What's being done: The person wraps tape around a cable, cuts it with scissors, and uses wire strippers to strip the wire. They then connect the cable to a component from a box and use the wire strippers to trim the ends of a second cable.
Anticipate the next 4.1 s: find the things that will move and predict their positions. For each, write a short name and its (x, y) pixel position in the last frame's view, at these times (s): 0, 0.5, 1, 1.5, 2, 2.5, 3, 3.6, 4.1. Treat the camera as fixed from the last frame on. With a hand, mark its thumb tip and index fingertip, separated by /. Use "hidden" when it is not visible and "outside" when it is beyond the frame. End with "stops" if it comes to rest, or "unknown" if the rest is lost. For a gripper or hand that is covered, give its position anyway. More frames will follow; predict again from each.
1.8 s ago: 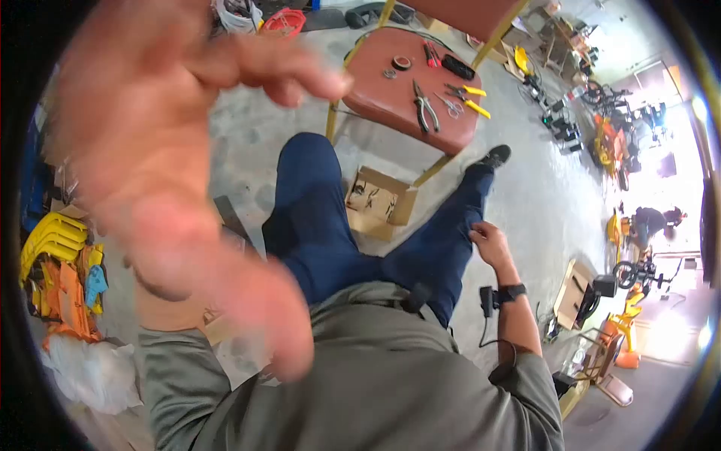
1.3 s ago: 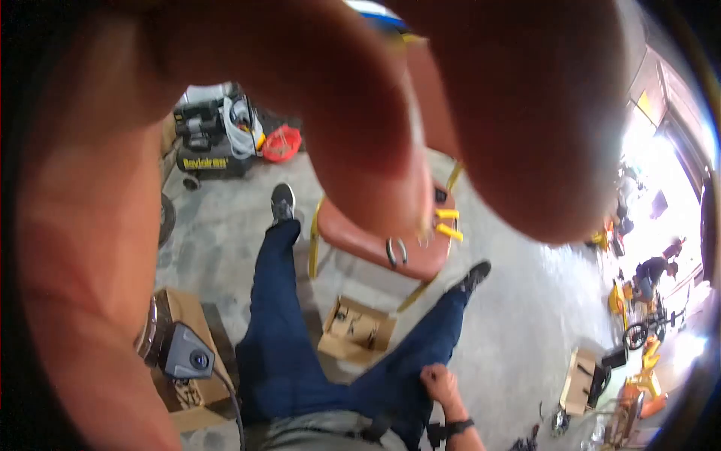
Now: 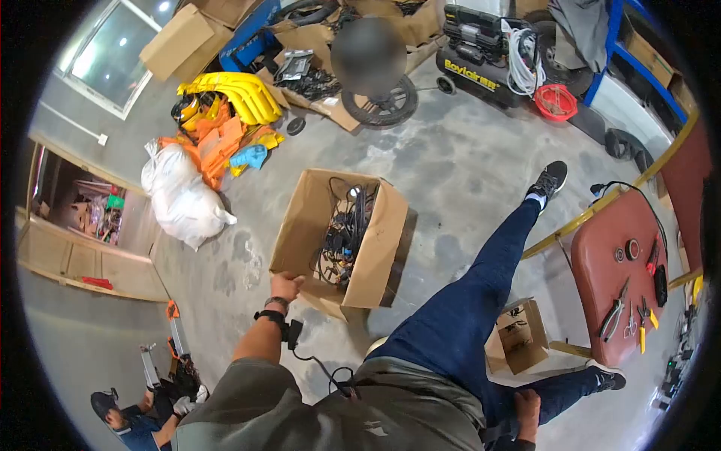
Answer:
tangled bundle of black cables: (345, 235) (345, 235) (345, 235) (345, 217) (341, 222) (344, 228) (344, 224) (342, 219) (340, 219)
left hand: (302, 278)/(299, 279) (323, 221)/(317, 221) (354, 273)/(344, 267) (377, 238)/(354, 225) (376, 252)/(356, 234) (322, 244)/(322, 246) (343, 243)/(341, 254) (352, 245)/(350, 234) (354, 251)/(354, 247)
right hand: (517, 396)/(519, 397) (502, 392)/(504, 390) stops

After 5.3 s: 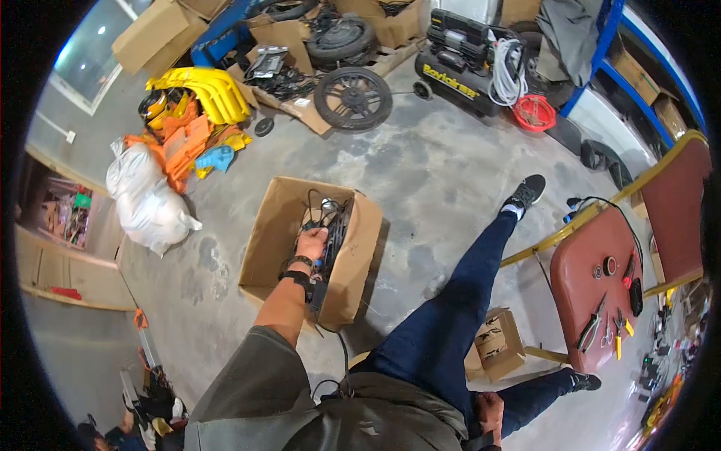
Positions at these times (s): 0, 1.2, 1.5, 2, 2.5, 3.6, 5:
black cable with blue connector: hidden hidden (323, 237) (291, 260) (276, 217) (321, 241) (426, 325)
tangled bundle of black cables: (324, 239) (331, 235) (330, 256) (332, 281) stops
left hand: (326, 229)/(328, 232) (341, 221)/(341, 219) (331, 245)/(328, 241) (285, 271)/(279, 271) (255, 209)/(252, 207) (322, 244)/(324, 249) (400, 336)/(404, 319)
right hand: (479, 398)/(479, 396) (478, 397)/(478, 396) (481, 395)/(482, 392) (484, 395)/(484, 393) (484, 392)/(483, 390) (483, 392)/(482, 390) (463, 359)/(492, 313)

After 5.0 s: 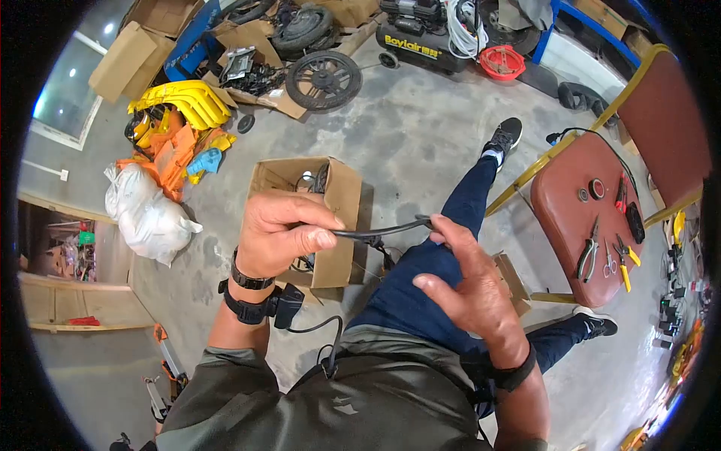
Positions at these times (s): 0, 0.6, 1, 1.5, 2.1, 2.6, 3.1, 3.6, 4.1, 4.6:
black cable with blue connector: (366, 233) (412, 236) (425, 233) (412, 203) (473, 232) (430, 298) (355, 305) (345, 284) (348, 266) (403, 179)
tangled bundle of black cables: (309, 189) (309, 189) (310, 215) (308, 215) (305, 221) (306, 218) (303, 222) (298, 223) (292, 224) (293, 220)
left hand: (334, 239)/(336, 222) (364, 209)/(363, 196) (366, 248)/(361, 236) (353, 265)/(352, 263) (300, 271)/(298, 270) (324, 278)/(319, 274) (348, 279)/(349, 275) (355, 273)/(352, 270) (354, 263)/(353, 260) (350, 272)/(339, 271)
right hand: (426, 277)/(440, 220) (448, 265)/(453, 256) (465, 265)/(467, 258) (475, 243)/(474, 238) (561, 244)/(555, 243) (471, 322)/(472, 311) (386, 317)/(383, 306) (383, 300)/(380, 287) (386, 285)/(383, 272) (502, 237)/(494, 230)

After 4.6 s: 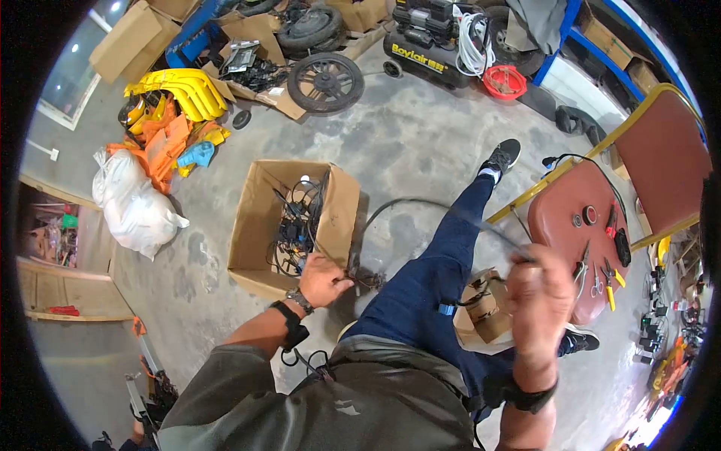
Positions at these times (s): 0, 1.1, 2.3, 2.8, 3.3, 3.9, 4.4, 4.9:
black cable with blue connector: (434, 203) (574, 334) (564, 356) (548, 377) (527, 382) (646, 327) (675, 305) (655, 303)
tangled bundle of black cables: (297, 228) (333, 233) stops
left hand: (350, 283)/(338, 281) (454, 290)/(466, 235) (563, 349)/(562, 331) (545, 369)/(549, 357) (533, 375)/(540, 363) (511, 323)/(507, 323) (526, 343)/(524, 342) (531, 364)/(535, 357)
right hand: (522, 264)/(514, 257) (576, 343)/(575, 332) (557, 382)/(567, 364) (539, 406)/(549, 384) (508, 418)/(507, 401) (636, 422)/(637, 399) (644, 386)/(652, 366) (628, 343)/(633, 316)

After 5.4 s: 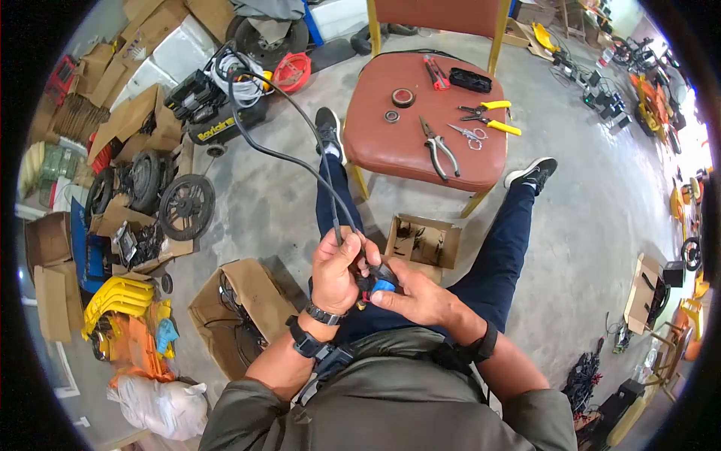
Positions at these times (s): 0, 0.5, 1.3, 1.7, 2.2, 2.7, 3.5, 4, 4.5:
black cable with blue connector: (242, 101) (326, 77) (324, 93) (383, 138) (453, 210) (398, 235) (376, 271) (349, 293) (354, 289)
left hand: (352, 234)/(357, 243) (339, 235)/(365, 242) (339, 238)/(370, 244) (366, 251)/(375, 263) (339, 291)/(327, 290) (331, 307)/(315, 308) (301, 291)/(293, 289) (279, 267)/(275, 265) (277, 274)/(271, 267)
right hand: (376, 297)/(375, 260) (374, 300)/(374, 284) (369, 316)/(372, 308) (373, 309)/(375, 284) (490, 221)/(465, 215) (449, 245)/(447, 241) (438, 281)/(434, 277) (413, 326)/(403, 314) (440, 316)/(422, 301)

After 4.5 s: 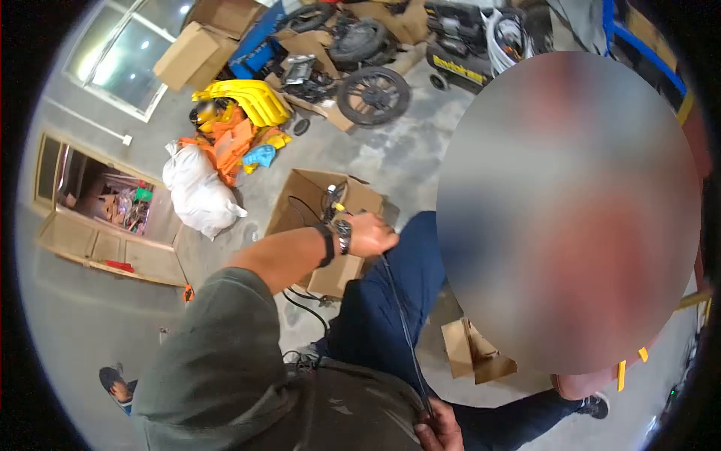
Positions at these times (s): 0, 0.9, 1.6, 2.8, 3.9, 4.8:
black cable with blue connector: (408, 338) (447, 400) outside (445, 405) (436, 401) outside
left hand: (378, 248)/(381, 240) (429, 241)/(431, 242) (481, 356)/(481, 356) (430, 401)/(437, 401) (425, 390)/(423, 391) (403, 437)/(403, 421)
right hand: (418, 427)/(426, 403) outside/(457, 444) outside (461, 419)/(464, 401) (440, 419)/(447, 415) outside

